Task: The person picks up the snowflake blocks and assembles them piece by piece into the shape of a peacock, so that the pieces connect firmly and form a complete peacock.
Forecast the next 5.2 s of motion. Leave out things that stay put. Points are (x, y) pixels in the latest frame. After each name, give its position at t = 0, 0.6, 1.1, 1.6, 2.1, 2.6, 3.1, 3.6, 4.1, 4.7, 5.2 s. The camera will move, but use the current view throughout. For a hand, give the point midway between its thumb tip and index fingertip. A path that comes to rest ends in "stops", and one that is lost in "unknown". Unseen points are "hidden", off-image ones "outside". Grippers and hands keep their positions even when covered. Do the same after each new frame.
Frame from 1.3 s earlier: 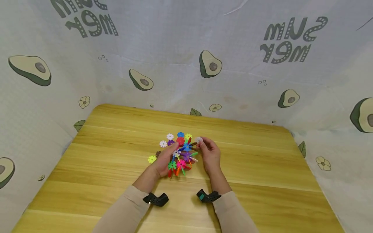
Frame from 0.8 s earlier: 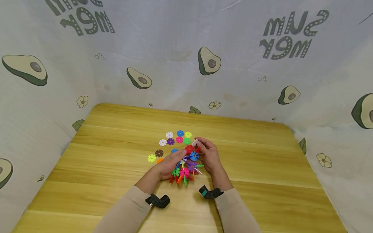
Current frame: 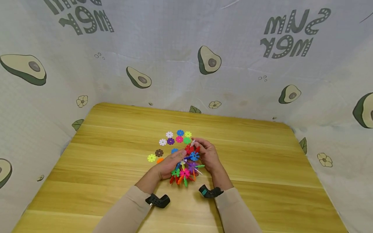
multicolored snowflake block assembly: (186, 166) (185, 166) (186, 165) (186, 164) (186, 164) (186, 166) (189, 158) (191, 152) (215, 151) (217, 152) (219, 151)
white snowflake block: (193, 143) (191, 143) (189, 143) (188, 141) (188, 143) (187, 143) (182, 138) (195, 136) (206, 134) stops
green snowflake block: (187, 140) (192, 143) (194, 144) (192, 145) (192, 145) (191, 147) hidden hidden hidden hidden hidden
yellow snowflake block: (152, 157) (152, 157) (152, 157) (152, 157) (152, 157) (152, 157) (152, 157) (152, 157) (152, 157) (157, 157) (161, 157)
left hand: (195, 151) (194, 152) (192, 150) (190, 149) (191, 149) (191, 150) (187, 144) (192, 144) (195, 146) (177, 147) (168, 161)
right hand: (201, 140) (200, 145) (202, 144) (203, 144) (202, 145) (203, 147) (206, 139) (204, 143) (229, 140) (227, 136) (181, 154)

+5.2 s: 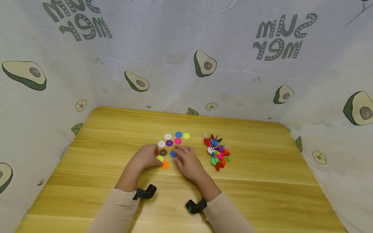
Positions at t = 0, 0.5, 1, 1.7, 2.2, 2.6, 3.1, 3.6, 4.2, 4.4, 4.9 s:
yellow snowflake block: (160, 158) (169, 156) (172, 148) (173, 150) (173, 150) (166, 141) (168, 143) (171, 146) (173, 147) stops
blue snowflake block: (173, 154) (175, 154) (179, 150) (178, 150) (178, 151) (168, 137) (167, 140) (168, 142) hidden hidden hidden
orange snowflake block: (165, 165) (169, 166) (169, 166) (169, 166) (169, 166) (169, 166) (179, 155) (182, 153) (179, 149) stops
left hand: (167, 161) (174, 158) (177, 148) (176, 149) (176, 148) (171, 141) (172, 144) (173, 146) (176, 148) stops
right hand: (180, 155) (182, 155) (186, 152) (185, 153) (184, 153) (176, 162) (180, 158) (186, 154) (185, 150) stops

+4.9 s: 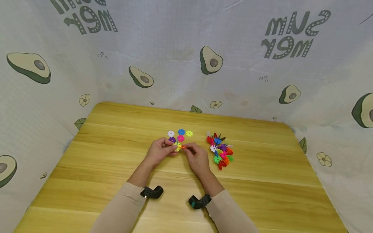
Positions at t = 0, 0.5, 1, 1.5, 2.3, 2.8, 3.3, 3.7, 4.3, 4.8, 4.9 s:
yellow snowflake block: (178, 146) (171, 140) (174, 140) (176, 141) (177, 142) (171, 139) (168, 139) (172, 139) (171, 141) hidden hidden
blue snowflake block: hidden (167, 136) (168, 137) (169, 142) (170, 143) (164, 140) (167, 142) (167, 144) stops
orange snowflake block: (182, 147) (179, 141) (176, 135) (176, 135) (176, 136) (171, 134) (164, 135) (166, 137) (171, 142) stops
pink snowflake block: (181, 138) (179, 142) (182, 148) (180, 148) (181, 147) (174, 145) (174, 141) (177, 139) stops
yellow snowflake block: (189, 133) (189, 133) (189, 133) (189, 133) (189, 133) (186, 138) (185, 145) (182, 142) stops
left hand: (181, 147) (175, 136) (176, 139) (179, 143) (181, 144) (177, 141) (176, 138) (180, 139) stops

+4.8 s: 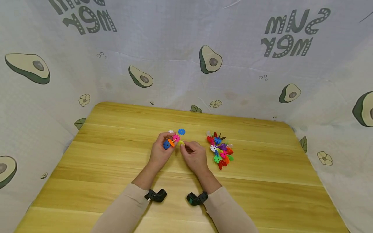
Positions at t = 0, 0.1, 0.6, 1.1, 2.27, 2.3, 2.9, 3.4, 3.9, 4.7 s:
multicolored snowflake block assembly: (220, 150) (220, 150) (220, 150) (220, 150) (216, 149) (216, 149) (217, 146) (214, 144) (213, 145) (209, 145)
white snowflake block: (209, 133) (209, 133) (209, 133) (209, 133) (209, 133) (209, 133) (207, 134) (201, 142) (201, 151) (199, 152)
orange snowflake block: (171, 143) (172, 143) (173, 144) (172, 144) (170, 151) stops
right hand: (187, 145) (187, 145) (188, 145) (188, 145) (225, 137) (228, 137) (230, 140) (230, 140) (230, 140) (225, 145)

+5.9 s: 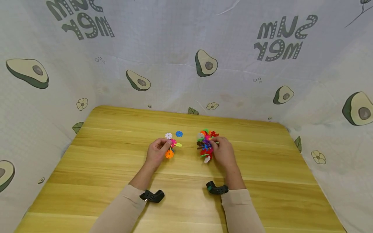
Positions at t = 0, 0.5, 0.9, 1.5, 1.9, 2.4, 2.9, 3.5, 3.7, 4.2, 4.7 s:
multicolored snowflake block assembly: (206, 145) (197, 144) (192, 146) (191, 146) (191, 147) (188, 146) (199, 150) (216, 146) stops
white snowflake block: (207, 159) (201, 160) (197, 164) (196, 165) (194, 165) (194, 164) (214, 163) (226, 160) (230, 159) stops
yellow snowflake block: (171, 148) (177, 150) (177, 151) (178, 151) (179, 152) hidden hidden hidden hidden hidden hidden
orange snowflake block: (169, 154) (176, 157) (177, 157) (177, 157) (178, 158) (177, 158) (197, 162) hidden hidden hidden hidden
pink snowflake block: (173, 142) (177, 144) (178, 145) (179, 145) (179, 146) (180, 146) hidden hidden hidden hidden hidden
white snowflake block: hidden hidden hidden (162, 142) (162, 142) (162, 142) (162, 142) (164, 143) (165, 144) (171, 151) (172, 150)
brown snowflake block: hidden hidden hidden hidden hidden hidden hidden hidden (168, 148) (173, 156) (174, 157)
left hand: (177, 143) (182, 146) (182, 148) (183, 148) (185, 149) (186, 149) (185, 148) (178, 145) (172, 144) (177, 149) (179, 150)
right hand: (218, 142) (207, 144) (203, 149) (201, 148) (200, 146) (202, 140) (212, 143) (234, 140) (238, 139) (215, 135) (182, 158)

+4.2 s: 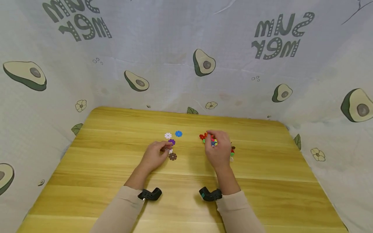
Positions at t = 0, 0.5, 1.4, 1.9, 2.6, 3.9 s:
white snowflake block: (170, 151) (171, 150) (173, 149) (163, 138) (164, 141) (165, 143)
brown snowflake block: (173, 156) (174, 156) (178, 151) (166, 135) (165, 136) (168, 138)
left hand: (177, 148) (178, 150) (178, 148) (167, 137) (171, 140) (172, 139)
right hand: (214, 135) (181, 157) (184, 152) (181, 143) stops

